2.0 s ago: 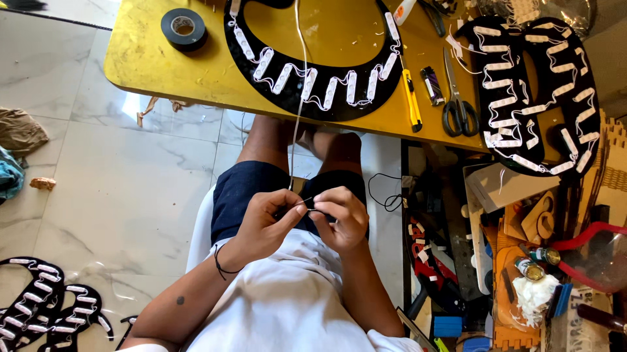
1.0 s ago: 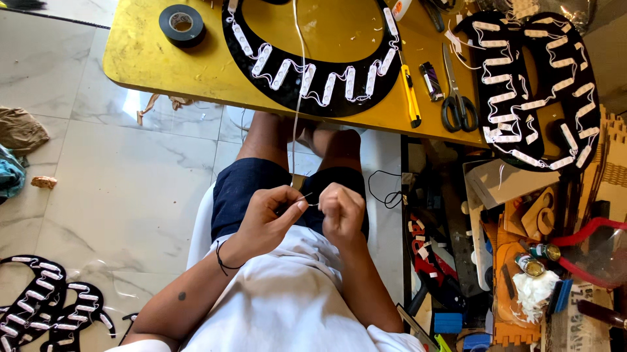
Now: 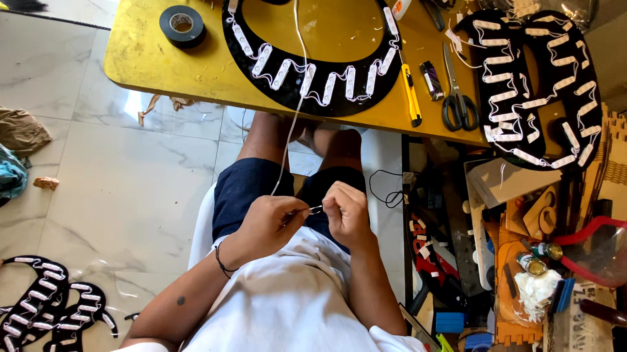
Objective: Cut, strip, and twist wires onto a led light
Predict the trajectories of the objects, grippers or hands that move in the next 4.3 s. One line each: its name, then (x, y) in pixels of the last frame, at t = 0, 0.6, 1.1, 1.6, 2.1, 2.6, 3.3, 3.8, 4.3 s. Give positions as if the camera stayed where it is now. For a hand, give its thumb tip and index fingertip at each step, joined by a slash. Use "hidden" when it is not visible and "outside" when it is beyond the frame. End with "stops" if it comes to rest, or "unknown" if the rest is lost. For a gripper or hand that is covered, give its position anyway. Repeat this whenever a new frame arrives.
right hand: (326, 200)/(326, 210) (319, 200)/(321, 212) (314, 206)/(315, 203) (328, 193)/(321, 211) (321, 204)/(321, 205) (319, 207)/(318, 202) (330, 206)/(327, 199) (329, 197)/(325, 213) (319, 206)/(318, 206)

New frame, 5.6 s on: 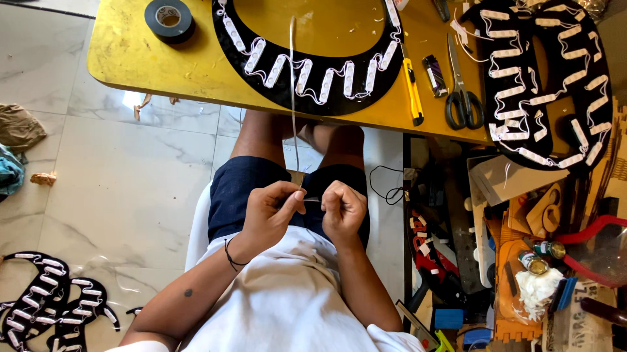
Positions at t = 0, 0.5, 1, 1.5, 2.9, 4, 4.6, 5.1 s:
black-handled scissors: (459, 89) (459, 89) (459, 89) (459, 89) (303, 231) (460, 77) (456, 86) (456, 86)
dark purple lighter: (435, 76) (435, 76) (435, 76) (435, 76) (435, 76) (435, 76) (405, 114) (300, 205)
left hand: (300, 191)/(307, 195) (303, 190)/(309, 193) (307, 200)/(311, 200) (298, 197)/(304, 194) (284, 184)/(287, 183) (280, 185)/(279, 184) (286, 186)/(283, 183) (292, 197)/(290, 194)
right hand: (333, 191)/(327, 210) (318, 191)/(316, 185) (331, 189)/(325, 202) (418, 149)/(411, 154) (298, 260)/(301, 219) (458, 94)/(469, 94) (403, 119)/(402, 109) (304, 193)/(288, 205)

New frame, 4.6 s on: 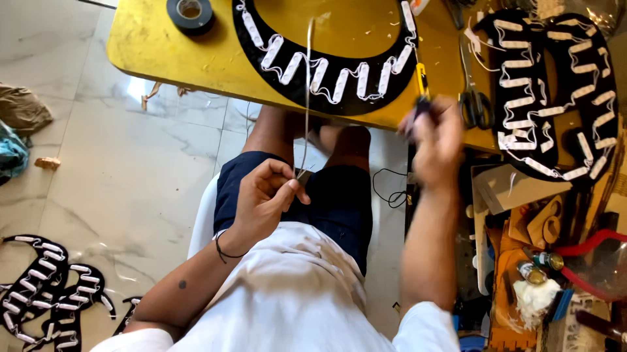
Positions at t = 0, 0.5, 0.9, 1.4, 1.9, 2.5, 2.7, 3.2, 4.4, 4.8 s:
dark purple lighter: (418, 117) (309, 201) (311, 200) (312, 200) (312, 199) (312, 198) (312, 198) (354, 209) (442, 246) (414, 222)
left hand: (297, 181)/(295, 178) (302, 192)/(301, 189) (304, 197)/(303, 192) (303, 197)/(303, 193) (304, 197)/(304, 193) (302, 199)/(302, 190) (303, 200)/(302, 189) (303, 197)/(303, 193) (302, 192)/(302, 189) (303, 189)/(304, 186)
right hand: (416, 122)/(415, 112) (314, 189)/(297, 200) (319, 183)/(303, 193) (320, 185)/(301, 192) (320, 185)/(300, 193) (320, 185)/(300, 190) (321, 185)/(300, 189) (329, 191)/(332, 183) (427, 242)/(435, 244) (401, 220)/(401, 223)

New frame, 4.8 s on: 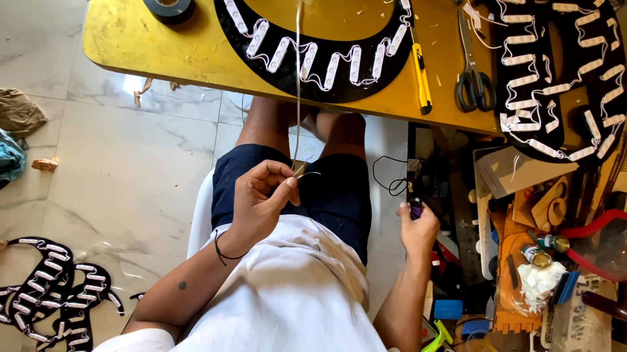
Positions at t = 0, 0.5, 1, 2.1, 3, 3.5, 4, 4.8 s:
dark purple lighter: (415, 208) (353, 193) (339, 203) (319, 189) (319, 189) (323, 185) (344, 213) (456, 217)
left hand: (297, 178)/(298, 176) (305, 185)/(306, 183) (301, 177)/(303, 178) (305, 191)/(308, 185) (306, 193)/(309, 186) (305, 193)/(307, 185) (310, 195)/(310, 191) (297, 191)/(299, 190)
right hand: (401, 207)/(402, 210) (318, 183)/(329, 172) (307, 189)/(310, 195) (325, 176)/(306, 183) (325, 177)/(306, 183) (336, 177)/(312, 175) (325, 186)/(320, 185) (445, 204)/(446, 209)

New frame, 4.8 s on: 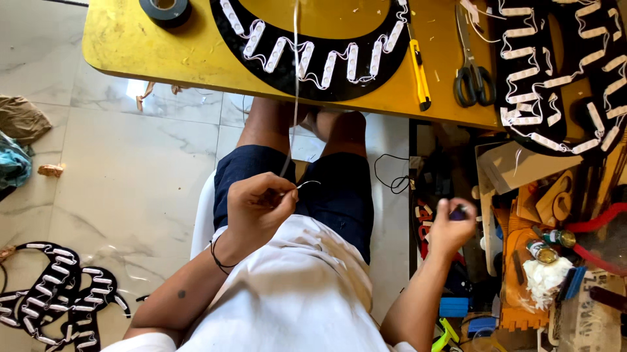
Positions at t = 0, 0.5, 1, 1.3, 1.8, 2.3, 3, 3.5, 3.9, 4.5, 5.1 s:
thin translucent white two-core wire: (297, 101) (297, 101) (296, 99) (296, 86) (298, 97) (298, 102) (299, 105) (301, 106) (300, 105) (297, 108) (298, 110)
dark purple lighter: (458, 213) (415, 188) (450, 62) (453, 57) stops
left hand: (295, 190)/(297, 189) (296, 184)/(298, 181) (293, 171)/(295, 167) (297, 176)/(299, 171) (304, 190)/(307, 186) (306, 193)/(308, 198) (306, 198)/(308, 203) (301, 205)/(300, 210) (297, 200)/(300, 207) (306, 204)/(309, 208) (307, 206)/(308, 210)
right hand: (447, 200)/(448, 206) (408, 185)/(409, 189) (443, 67)/(459, 52) (409, 86)/(405, 92) (313, 183)/(314, 182) (348, 183)/(334, 187) (315, 199)/(317, 201) (344, 180)/(343, 185) (367, 179)/(362, 182) (327, 193)/(327, 215) (322, 204)/(322, 208)

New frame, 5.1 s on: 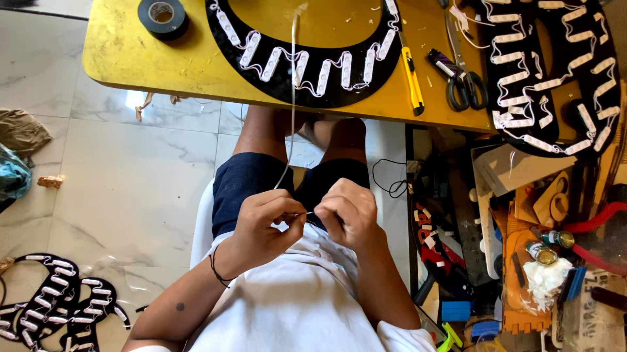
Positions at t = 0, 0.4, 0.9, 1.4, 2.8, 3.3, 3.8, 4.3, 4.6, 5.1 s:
thin translucent white two-core wire: (293, 117) (292, 116) (293, 116) (293, 115) (293, 113) (294, 92) (298, 152) (308, 139) (306, 134) (309, 131)
left hand: (304, 212)/(305, 215) (302, 210)/(304, 214) (302, 211)/(306, 216) (304, 212)/(307, 216) (307, 210)/(309, 212) (276, 128)/(278, 129) (327, 55)/(327, 52) (338, 39)/(338, 35) (339, 48)/(338, 43) (343, 46)/(342, 44)
right hand: (318, 209)/(319, 213) (315, 218)/(315, 208) (329, 225)/(321, 203) (332, 218)/(326, 206) (326, 200)/(327, 211) (378, 133)/(374, 137) (367, 70)/(366, 69) (356, 45)/(356, 43) (363, 45)/(362, 42) (357, 50)/(361, 48)

